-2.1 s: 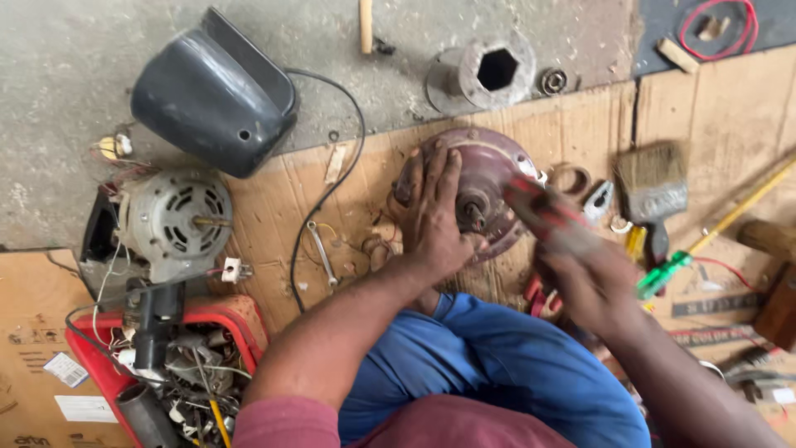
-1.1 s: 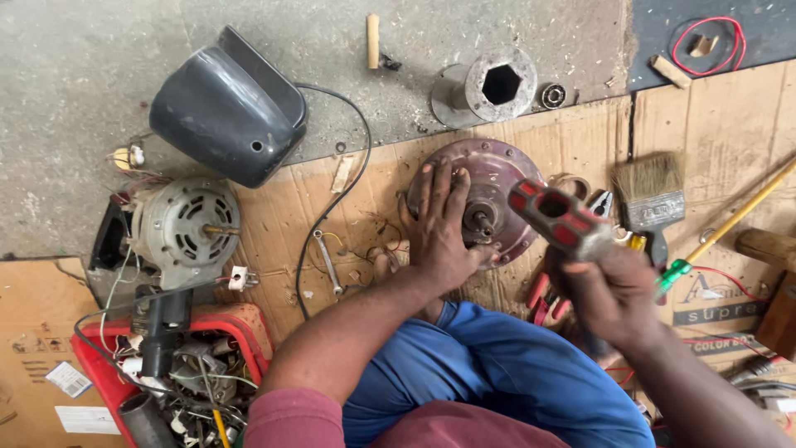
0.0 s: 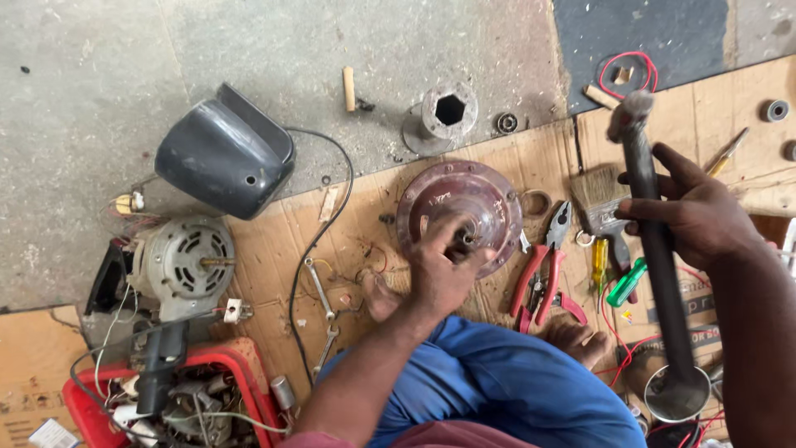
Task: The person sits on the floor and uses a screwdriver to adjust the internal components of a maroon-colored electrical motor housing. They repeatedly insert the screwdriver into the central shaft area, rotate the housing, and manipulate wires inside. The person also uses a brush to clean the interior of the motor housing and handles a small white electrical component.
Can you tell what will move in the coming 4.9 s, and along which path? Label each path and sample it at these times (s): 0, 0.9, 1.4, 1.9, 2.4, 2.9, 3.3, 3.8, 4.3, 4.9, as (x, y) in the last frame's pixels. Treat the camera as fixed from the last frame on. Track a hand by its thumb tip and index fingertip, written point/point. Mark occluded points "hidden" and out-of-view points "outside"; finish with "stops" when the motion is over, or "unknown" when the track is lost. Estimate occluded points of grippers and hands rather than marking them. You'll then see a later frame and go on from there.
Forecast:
maroon round motor housing: (459, 218) (497, 268) (481, 273) (461, 258) (465, 263) (468, 262) (471, 264) (467, 263) (472, 262) (472, 259)
hammer with dark handle and red head: (654, 230) (616, 171) stops
left hand: (489, 255)/(466, 216) (539, 328)/(525, 335) (516, 269)/(509, 275) (503, 280)/(486, 294) (504, 285)/(487, 301) (507, 288)/(489, 303) (507, 288)/(488, 301) (505, 287)/(485, 301) (504, 283)/(489, 295) (454, 244)/(438, 254)
right hand: (628, 203)/(647, 162) (561, 221)/(566, 220) (486, 293)/(483, 284) (616, 399)/(609, 373) (625, 397)/(614, 369) (632, 400)/(619, 368) (633, 401)/(619, 369) (626, 391)/(612, 360) (565, 276)/(490, 263) (494, 320)/(474, 282)

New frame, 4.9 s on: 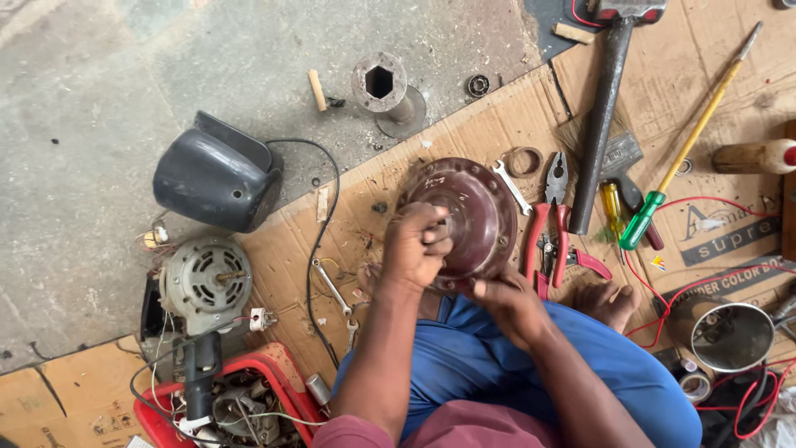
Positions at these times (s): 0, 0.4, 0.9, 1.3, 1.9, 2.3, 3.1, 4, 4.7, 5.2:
maroon round motor housing: (458, 224) (454, 219) (440, 223) (442, 225) (456, 215) (463, 187) (439, 184) (465, 195) (446, 212) (451, 210)
long yellow screwdriver with green handle: (690, 139) (690, 139) (690, 139) (690, 139) (690, 139) (725, 109) (737, 214) (597, 341) (606, 352) (609, 347)
left hand: (435, 213)/(420, 224) (392, 211)/(395, 217) (380, 217)/(382, 223) (382, 223)/(389, 215) (419, 195)/(429, 199) (476, 203)/(472, 195) (428, 170)/(400, 149) (460, 189)/(416, 153) (431, 205)/(408, 192) (434, 203)/(409, 191)
right hand: (486, 280)/(471, 249) (461, 280)/(492, 220) (436, 291)/(472, 234) (439, 288)/(472, 229) (476, 266)/(486, 223) (629, 193)/(628, 193) (747, 294)/(751, 272) (653, 425)/(655, 387) (670, 442)/(675, 406) (674, 439)/(680, 404)

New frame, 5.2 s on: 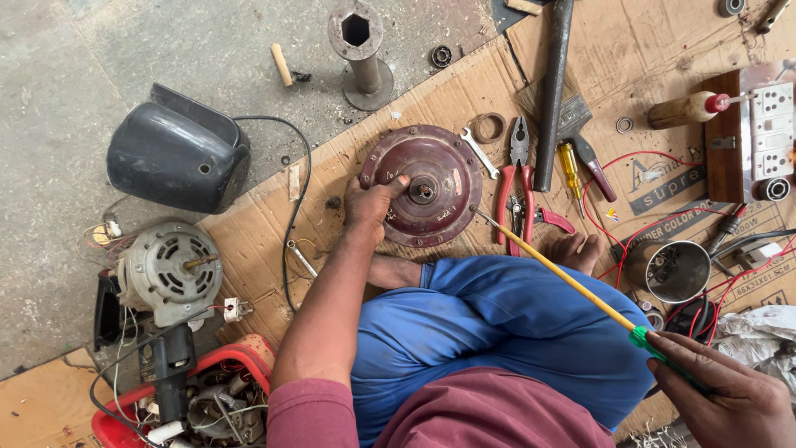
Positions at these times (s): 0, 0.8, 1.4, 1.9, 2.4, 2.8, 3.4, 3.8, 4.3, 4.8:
maroon round motor housing: (422, 185) (421, 184) (427, 171) (407, 145) (407, 138) (405, 138) (421, 165) (418, 160) stops
long yellow screwdriver with green handle: (585, 294) (582, 289) (560, 270) (529, 244) (539, 251) (520, 252) (512, 279) (506, 290) (496, 296) (497, 295)
left hand: (405, 178)/(378, 171) (406, 178)/(379, 170) (427, 171)/(371, 143) (411, 154)/(365, 102) (405, 153)/(368, 84) (398, 155)/(362, 85) (437, 151)/(376, 127) (430, 132)/(374, 143) (424, 132)/(370, 144) (419, 128)/(371, 136)
right hand: (653, 369)/(654, 335) (657, 363)/(655, 331) (613, 333)/(607, 304) (548, 299)/(544, 273) (540, 302)/(543, 274) (528, 320)/(535, 278) (547, 383)/(548, 373) (549, 411)/(543, 392) (544, 430)/(538, 408) (541, 438)/(528, 402)

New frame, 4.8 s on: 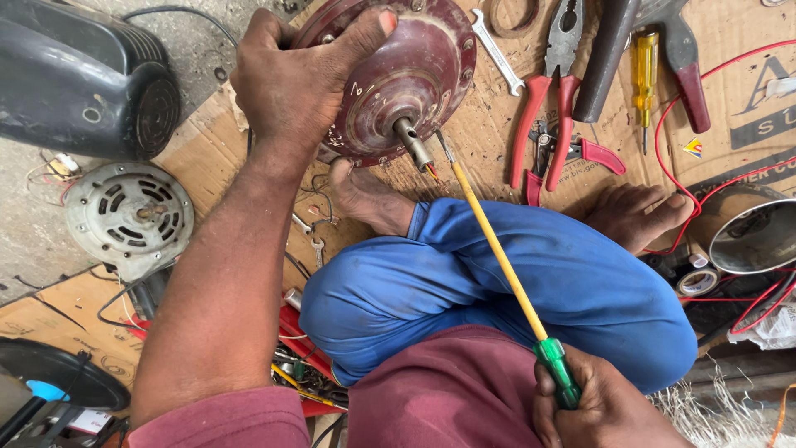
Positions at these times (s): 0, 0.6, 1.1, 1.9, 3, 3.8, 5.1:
maroon round motor housing: (386, 77) (450, 124) (450, 105) (388, 94) (383, 94) (386, 92) (379, 83)
long yellow screwdriver with green handle: (507, 268) (602, 257) (705, 202) (521, 240) (514, 244) (520, 264) (509, 269)
left hand: (380, 26)/(317, 47) (444, 173)/(397, 98) (442, 177)/(401, 95) (389, 101)/outside (388, 99)/outside (383, 92)/outside (408, 86)/outside
right hand: (551, 424)/(541, 384) (643, 408)/(633, 364) (635, 366)/(638, 333) (577, 333)/(573, 297) (568, 327)/(567, 291) (557, 358)/(580, 313) (561, 410)/(557, 393)

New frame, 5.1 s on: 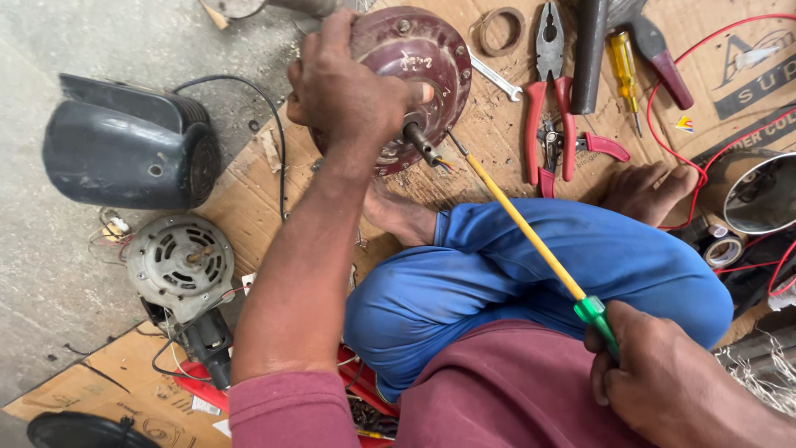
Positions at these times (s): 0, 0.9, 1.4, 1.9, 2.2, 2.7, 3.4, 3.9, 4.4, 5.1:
maroon round motor housing: (396, 90) (395, 91) (408, 93) (406, 86) (406, 87) (410, 85) (410, 90) (407, 92) (410, 94) (455, 92)
long yellow screwdriver with green handle: (536, 243) (555, 234) (557, 235) (548, 234) (576, 236) (551, 239) (566, 245) (560, 244) (565, 219) (635, 204)
left hand: (421, 89)/(354, 16) (411, 92)/(335, 30) (431, 99)/(356, 21) (430, 91)/(350, 18) (427, 93)/(351, 16) (429, 91)/(357, 18) (424, 82)/(357, 17) (423, 75)/(358, 14) (415, 108)/(352, 48) (482, 143)/(395, 97)
right hand: (607, 366)/(601, 352) (619, 355)/(608, 291) (636, 302)/(618, 275) (625, 299)/(601, 274) (627, 314)/(633, 272) (601, 314)/(604, 283) (619, 314)/(624, 288) (630, 318)/(632, 292) (636, 280)/(615, 259) (702, 303)/(682, 267)

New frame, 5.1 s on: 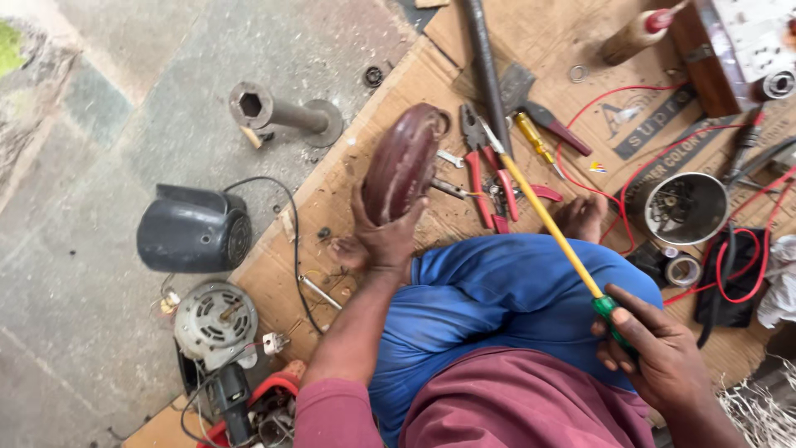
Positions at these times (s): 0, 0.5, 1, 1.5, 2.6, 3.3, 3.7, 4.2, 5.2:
maroon round motor housing: (402, 164) (378, 188) (384, 165) (387, 164) (383, 165) (377, 151) (381, 148) (383, 159) (388, 248)
long yellow screwdriver with green handle: (560, 240) (519, 259) (509, 249) (508, 253) (512, 231) (501, 254) (517, 259) (532, 233) (585, 204)
left hand: (427, 198)/(361, 169) (379, 209)/(340, 155) (392, 171)/(354, 120) (394, 173)/(353, 120) (390, 171)/(356, 125) (385, 165)/(349, 114) (388, 156)/(347, 107) (385, 161)/(347, 112) (416, 222)/(351, 223)
right hand: (625, 315)/(610, 289) (567, 319)/(569, 293) (553, 308)/(555, 285) (552, 309)/(554, 286) (565, 291)/(566, 263) (572, 344)/(575, 333) (582, 353)/(577, 341) (582, 313)/(582, 302) (502, 153)/(500, 145)

